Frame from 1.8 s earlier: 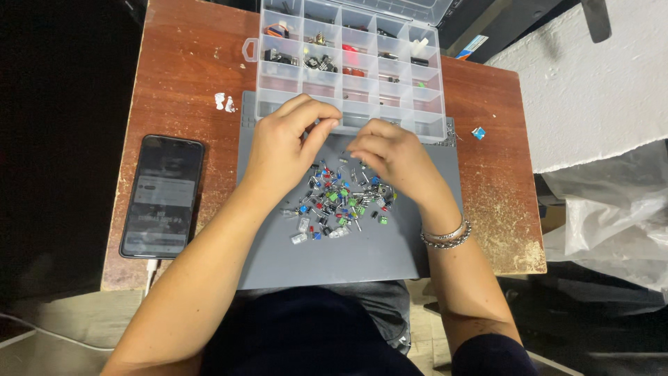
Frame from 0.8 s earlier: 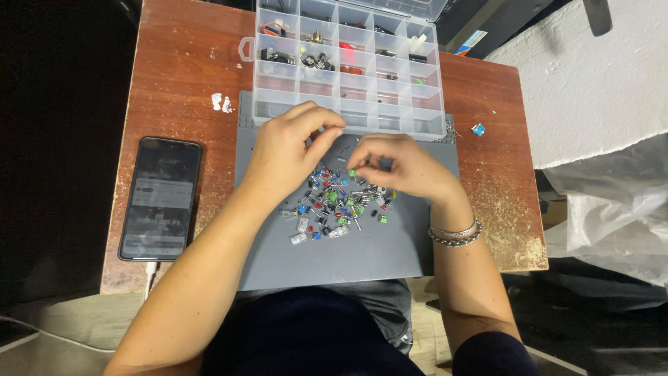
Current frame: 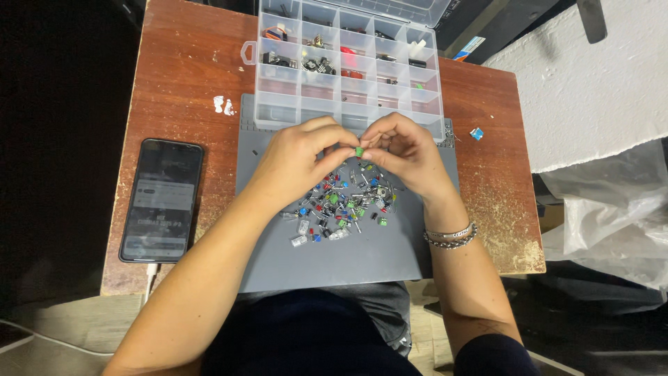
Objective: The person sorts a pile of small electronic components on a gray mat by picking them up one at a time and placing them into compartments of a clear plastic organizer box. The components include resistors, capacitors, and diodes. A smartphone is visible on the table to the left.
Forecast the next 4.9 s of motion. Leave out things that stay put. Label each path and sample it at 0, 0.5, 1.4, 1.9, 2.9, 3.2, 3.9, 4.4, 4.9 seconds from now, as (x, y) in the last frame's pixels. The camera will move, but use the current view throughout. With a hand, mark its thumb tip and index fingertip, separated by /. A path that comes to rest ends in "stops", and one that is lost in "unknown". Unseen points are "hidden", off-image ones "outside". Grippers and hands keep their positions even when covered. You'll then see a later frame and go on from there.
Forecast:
green terminal block: (358, 151) (357, 148) (355, 147) (446, 87) hidden hidden hidden hidden hidden
green terminal block: (333, 198) (333, 198) (333, 198) (333, 198) (333, 198) (333, 198) (345, 166) (359, 150) (360, 146)
left hand: (348, 151)/(358, 145) (347, 151)/(353, 146) (349, 150)/(355, 145) (345, 160)/(349, 160) (332, 130)/(341, 126) (327, 117)/(336, 109) (339, 131)/(349, 127) (353, 152)/(362, 146) (352, 148)/(362, 141)
right hand: (361, 155)/(363, 135) (358, 149)/(355, 137) (358, 149)/(353, 139) (452, 92)/(452, 87) (407, 106)/(401, 104) (328, 190)/(333, 192) (346, 168)/(339, 164) (362, 148)/(356, 148) (360, 154)/(357, 150)

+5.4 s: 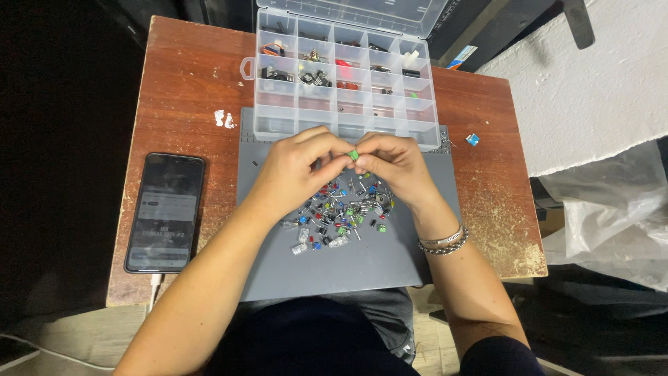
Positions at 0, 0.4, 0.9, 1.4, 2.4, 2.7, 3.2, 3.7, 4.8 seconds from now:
green terminal block: (354, 155) (353, 155) (433, 97) hidden hidden hidden hidden hidden hidden
green terminal block: (349, 212) (349, 212) (349, 212) (349, 212) (349, 209) (346, 195) (360, 162) stops
left hand: (347, 158)/(352, 157) (346, 156)/(352, 150) (342, 150)/(350, 149) (340, 150)/(349, 151) (336, 141)/(344, 141) (336, 142)/(344, 142) (350, 169)/(358, 161) (345, 158)/(353, 155) (344, 161)/(353, 153)
right hand: (353, 161)/(350, 157) (357, 157)/(350, 150) (437, 101)/(439, 96) (437, 93)/(436, 97) (352, 217)/(355, 203) (352, 200)/(352, 194) (364, 160)/(355, 155) (362, 163)/(356, 157) (355, 169)/(355, 152)

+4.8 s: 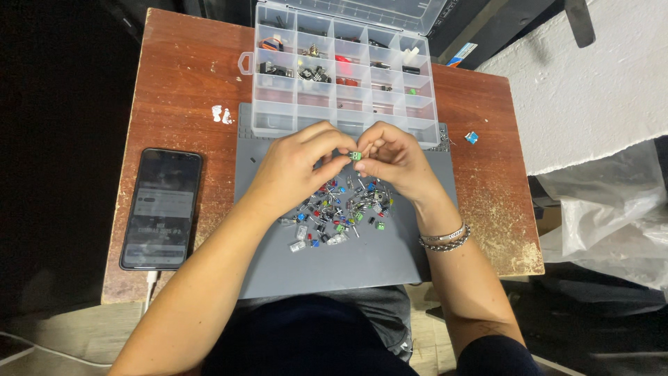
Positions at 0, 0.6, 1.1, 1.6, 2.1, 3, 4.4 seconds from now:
green terminal block: (356, 156) (426, 94) hidden hidden hidden hidden hidden
green terminal block: (358, 216) (358, 216) (358, 216) (358, 216) (363, 216) (349, 141) (433, 94)
left hand: (344, 158)/(354, 150) (340, 154)/(349, 144) (340, 153)/(347, 145) (345, 169)/(352, 169) (356, 218)/(365, 218) (346, 151)/(345, 130) (339, 144)/(341, 135)
right hand: (354, 166)/(355, 148) (429, 98)/(429, 96) (444, 86)/(443, 88) (400, 109)/(401, 111) (390, 113)/(393, 116) (352, 149)/(353, 133) (434, 100)/(439, 96)

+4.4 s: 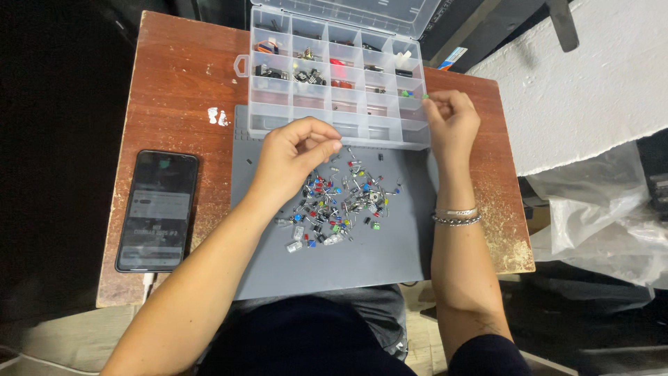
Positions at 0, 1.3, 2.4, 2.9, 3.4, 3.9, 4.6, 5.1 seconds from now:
green terminal block: (375, 226) (375, 226) (343, 137) (349, 140) (349, 144) stops
left hand: (336, 146)/(338, 138) (368, 217)/(378, 210) (340, 141)/(344, 133) (342, 145)/(345, 140) stops
right hand: (427, 103)/(432, 99) (381, 120)/(383, 125) (350, 144)/(349, 127) (350, 142)/(349, 134) (347, 147)/(347, 136) (349, 148)/(346, 137) stops

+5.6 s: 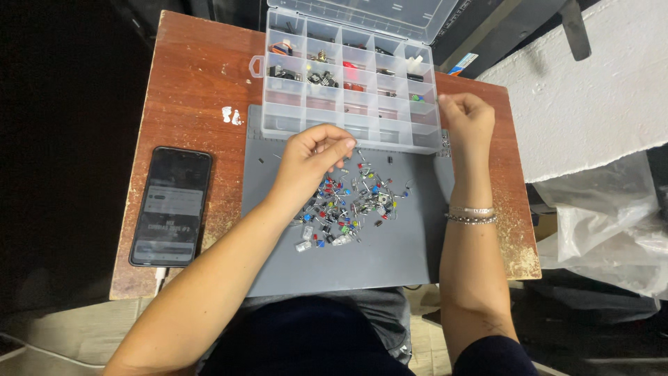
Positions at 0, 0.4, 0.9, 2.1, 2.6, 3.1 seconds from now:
green terminal block: (344, 229) (344, 229) (344, 229) (355, 178) (366, 151) (365, 151)
left hand: (350, 145)/(353, 142) (350, 143)/(354, 143) (344, 136)/(348, 140) (347, 140)/(351, 143) (361, 159)/(362, 142) (362, 159)/(362, 143)
right hand: (441, 98)/(440, 101) (460, 87)/(439, 94) (381, 138)/(383, 136) (357, 183)/(353, 175) (363, 159)/(365, 143) (363, 159)/(368, 143)

